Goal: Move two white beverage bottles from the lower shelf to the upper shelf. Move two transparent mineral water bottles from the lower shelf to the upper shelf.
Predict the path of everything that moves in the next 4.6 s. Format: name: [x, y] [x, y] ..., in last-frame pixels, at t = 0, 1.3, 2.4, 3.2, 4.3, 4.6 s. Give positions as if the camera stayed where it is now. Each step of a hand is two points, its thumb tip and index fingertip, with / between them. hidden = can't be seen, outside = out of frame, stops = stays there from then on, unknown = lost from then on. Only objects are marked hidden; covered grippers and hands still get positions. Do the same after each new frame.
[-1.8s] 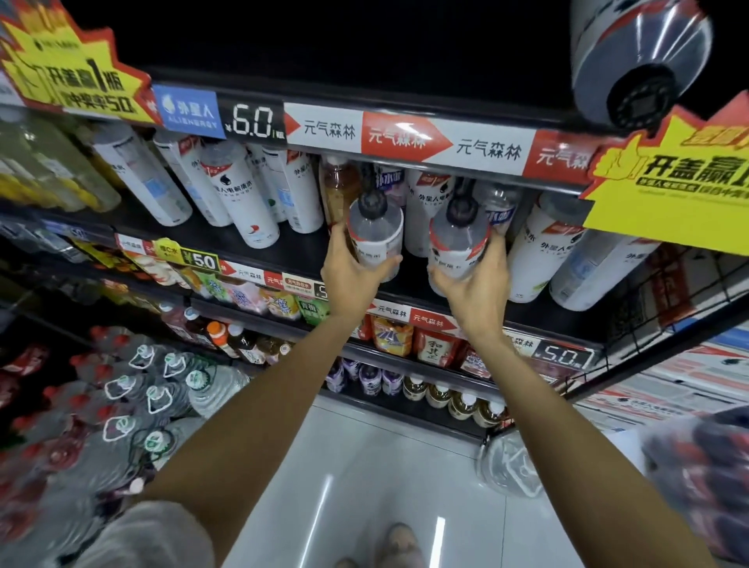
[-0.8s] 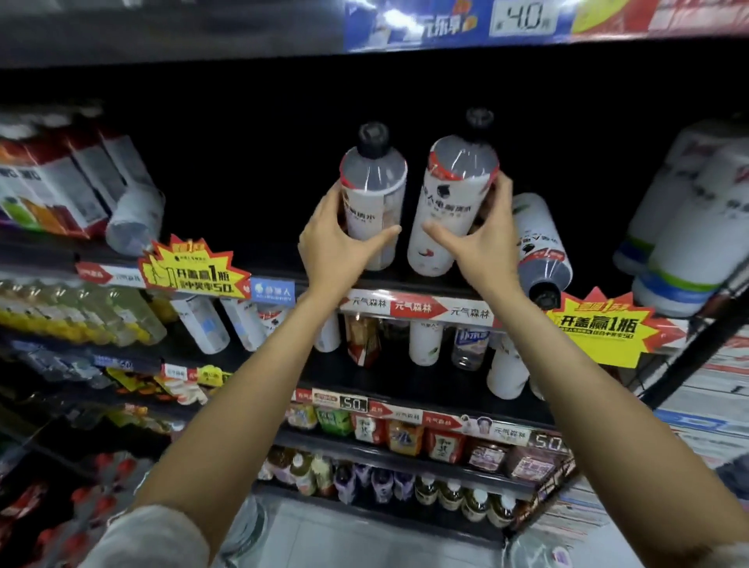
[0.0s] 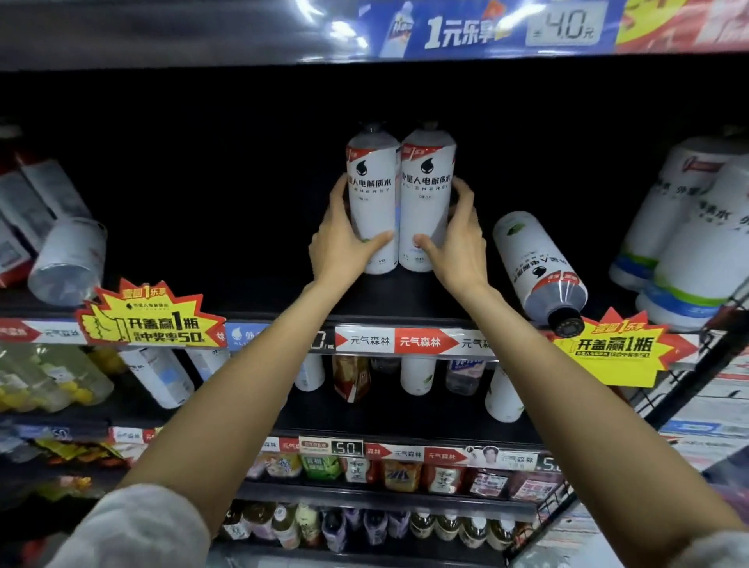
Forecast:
white beverage bottle with black cap: [373, 199] [359, 203] [359, 203] [359, 203] [359, 203] hidden
white beverage bottle with black cap: [426, 197] [405, 205] stops
white beverage bottle with black cap: [418, 375] [418, 375] [425, 383] [365, 290] [353, 206] [355, 216]
white beverage bottle with black cap: [504, 396] [504, 396] [487, 381] [485, 270] [402, 209] [387, 212]
left hand: [396, 233]/[343, 176] [457, 407]/[418, 375] [445, 392]/[400, 361] [408, 304]/[321, 270] [377, 214]/[314, 181] [377, 258]/[345, 227]
right hand: [417, 236]/[453, 180] [530, 429]/[551, 396] [476, 419]/[501, 377] [478, 337]/[569, 273] [398, 237]/[441, 185] [434, 294]/[437, 259]

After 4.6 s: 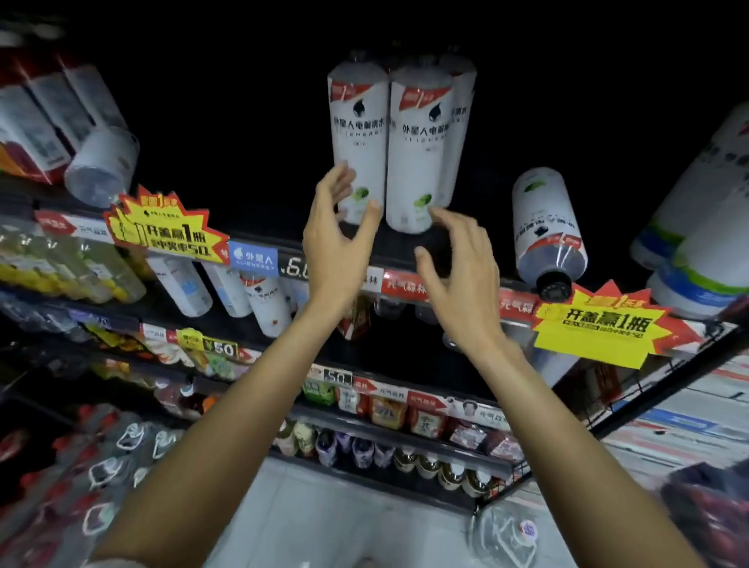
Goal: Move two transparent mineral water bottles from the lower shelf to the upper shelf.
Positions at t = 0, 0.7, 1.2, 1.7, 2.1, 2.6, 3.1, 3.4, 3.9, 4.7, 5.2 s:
clear water bottle with blue and pink label: [399, 320] [399, 320] [399, 320] [400, 309] [406, 333] [401, 403] [286, 407] hidden outside outside outside
clear water bottle with blue and pink label: [467, 337] [467, 337] [451, 340] [451, 352] [453, 349] [449, 407] [512, 404] hidden outside outside outside
left hand: [371, 202]/[343, 166] [382, 348]/[356, 323] [405, 336]/[382, 308] [411, 308]/[375, 280] [415, 331]/[394, 294] [414, 407]/[376, 341] [365, 330]/[264, 223] outside outside outside outside
right hand: [424, 246]/[434, 211] [455, 352]/[490, 325] [434, 340]/[471, 319] [435, 346]/[471, 322] [441, 347]/[470, 322] [429, 417]/[459, 366] [468, 341]/[491, 244] outside outside outside outside

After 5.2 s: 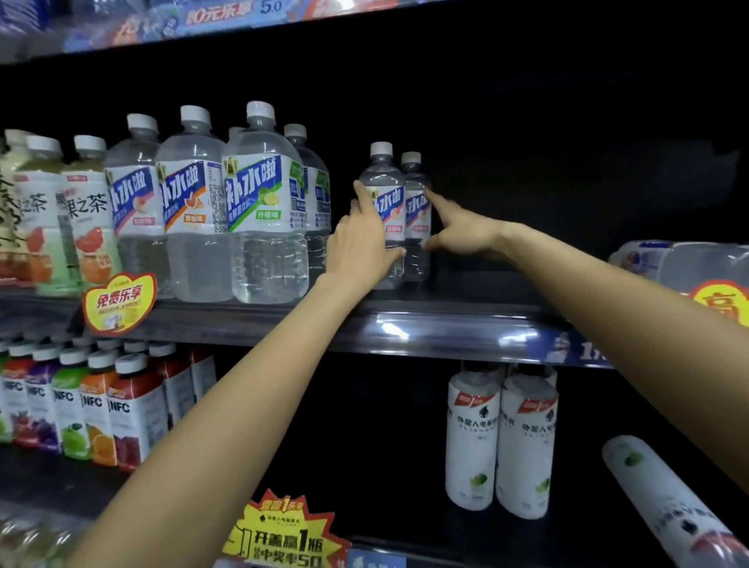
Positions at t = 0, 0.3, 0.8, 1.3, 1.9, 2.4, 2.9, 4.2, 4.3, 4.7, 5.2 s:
clear water bottle with blue and pink label: [383, 214] [399, 212] hidden hidden hidden hidden hidden hidden hidden hidden hidden
clear water bottle with blue and pink label: [415, 217] [427, 201] [427, 201] [427, 201] [427, 201] [427, 201] [427, 201] [427, 201] [427, 201] [427, 201] hidden
clear water bottle with blue and orange label: outside outside outside outside [539, 557] outside outside [444, 327] [404, 250] [372, 196] [382, 213]
clear water bottle with blue and green label: outside outside outside outside outside outside outside [675, 386] [603, 276] [484, 177] [443, 213]
left hand: [404, 246]/[357, 175] [451, 264]/[436, 230] outside outside outside/[504, 524] outside/[485, 552] outside [497, 382]/[388, 296] [454, 295]/[353, 234] [408, 210]/[345, 182] [409, 235]/[353, 174]
right hand: [423, 245]/[421, 188] [467, 255]/[451, 229] outside outside outside/[570, 531] outside outside [623, 388]/[630, 329] [571, 289]/[589, 251] [459, 198]/[508, 170] [441, 214]/[467, 170]

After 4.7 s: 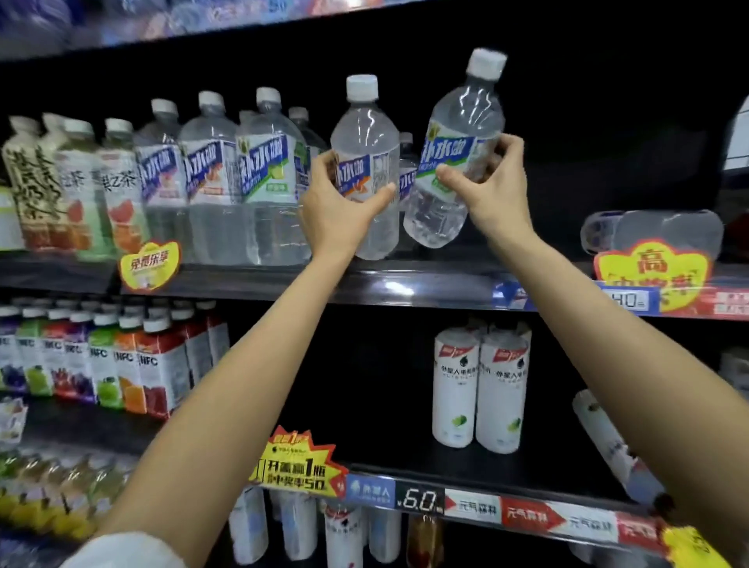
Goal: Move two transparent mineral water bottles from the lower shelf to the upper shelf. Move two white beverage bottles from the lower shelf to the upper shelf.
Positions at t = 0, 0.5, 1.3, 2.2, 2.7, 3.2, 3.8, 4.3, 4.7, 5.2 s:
clear water bottle with blue and orange label: [365, 170] [375, 186] [375, 172] hidden hidden hidden hidden hidden hidden hidden
clear water bottle with blue and green label: [456, 152] [427, 186] [423, 183] hidden hidden hidden hidden hidden hidden hidden
white beverage bottle with black cap: outside outside outside outside [626, 554] [599, 549] outside outside [463, 395] [449, 376]
white beverage bottle with black cap: outside outside outside outside outside outside outside outside [588, 405] [530, 371]
left hand: [395, 181]/[342, 158] [397, 205]/[349, 151] [411, 206]/[399, 181] outside outside/[611, 530] outside/[576, 536] outside/[569, 566] outside [521, 450]/[461, 396] [495, 409]/[439, 363]
right hand: [437, 171]/[480, 147] [426, 187]/[450, 148] [445, 197]/[446, 170] outside outside/[715, 565] outside outside outside [581, 454]/[616, 418] [527, 398]/[560, 361]

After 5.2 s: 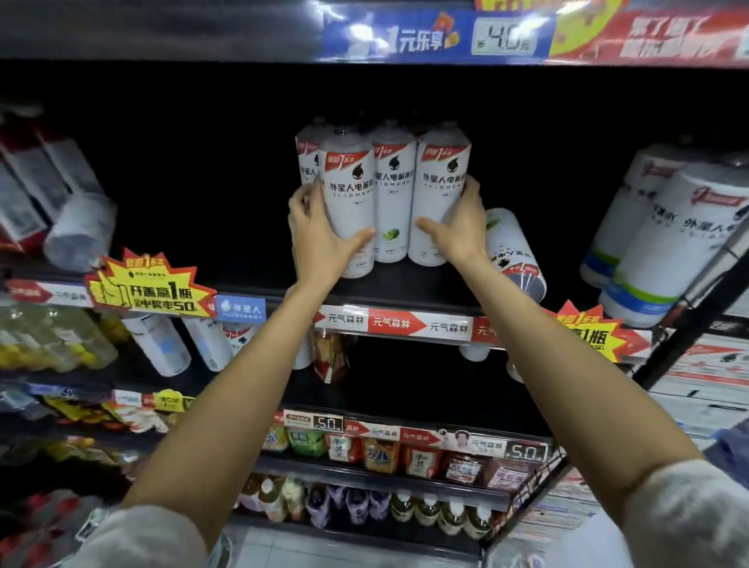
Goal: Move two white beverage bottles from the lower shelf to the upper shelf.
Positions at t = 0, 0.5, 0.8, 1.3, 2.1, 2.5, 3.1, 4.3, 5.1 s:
white beverage bottle with black cap: [349, 201] [343, 187] [307, 189] stops
white beverage bottle with black cap: [475, 351] [475, 351] [475, 351] [475, 351] [485, 326] [466, 348] [453, 387] [279, 208] [273, 185]
white beverage bottle with black cap: [549, 380] [549, 380] [549, 380] [549, 380] [536, 341] [504, 361] [500, 397] [399, 215] [351, 200]
left hand: [377, 229]/[318, 179] [369, 229]/[311, 192] [396, 283]/[370, 243] [439, 432]/[431, 401] [499, 334]/[457, 302] [477, 355]/[448, 319] [468, 401]/[433, 361] [307, 234]/[260, 193] [294, 197]/[235, 162]
right hand: [417, 217]/[463, 177] [424, 237]/[456, 185] [433, 290]/[434, 251] [492, 436]/[484, 411] [516, 358]/[558, 339] [489, 370]/[527, 339] [476, 410]/[508, 373] [375, 241]/[425, 187] [331, 219]/[382, 171]

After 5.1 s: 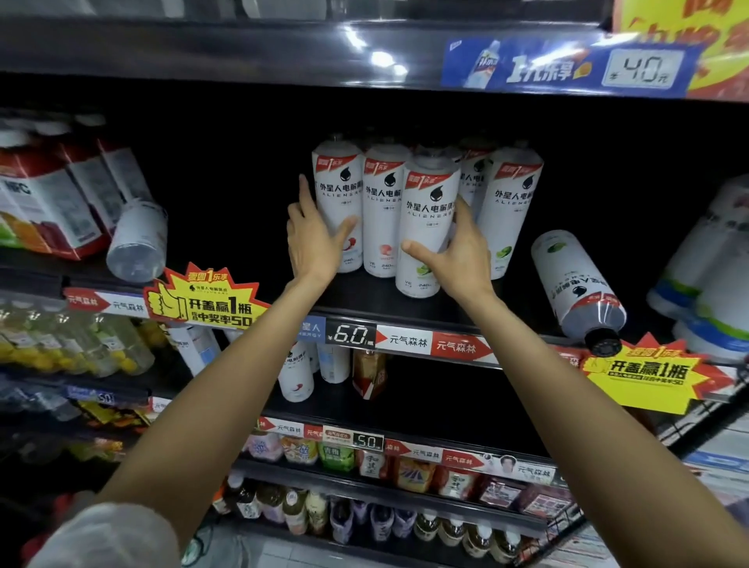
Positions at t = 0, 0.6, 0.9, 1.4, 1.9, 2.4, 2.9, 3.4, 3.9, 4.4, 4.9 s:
white beverage bottle with black cap: [339, 204] [333, 193] [323, 201] stops
white beverage bottle with black cap: [426, 223] [418, 220] [408, 226] stops
white beverage bottle with black cap: [543, 358] [543, 358] [543, 358] [543, 358] [543, 358] [534, 344] [534, 346] [527, 353] [512, 371] [491, 421] [454, 363]
white beverage bottle with black cap: [596, 393] [596, 393] [596, 393] [596, 393] [596, 393] [583, 383] [569, 384] [567, 383] [563, 412] [573, 465] outside
left hand: [356, 215]/[298, 178] [369, 246]/[323, 194] [417, 303]/[406, 274] [496, 438]/[483, 408] [521, 383]/[505, 350] [543, 335]/[527, 298] [544, 340]/[528, 306] [537, 356]/[513, 321] [524, 378]/[497, 335] [498, 440]/[458, 388] [476, 379]/[383, 326]
right hand: [398, 240]/[449, 192] [416, 264]/[453, 213] [478, 340]/[481, 302] [560, 453]/[555, 435] [553, 376]/[576, 356] [567, 339]/[600, 321] [561, 337]/[586, 314] [534, 355]/[580, 326] [521, 384]/[565, 354] [523, 468]/[542, 419] [554, 445]/[601, 356]

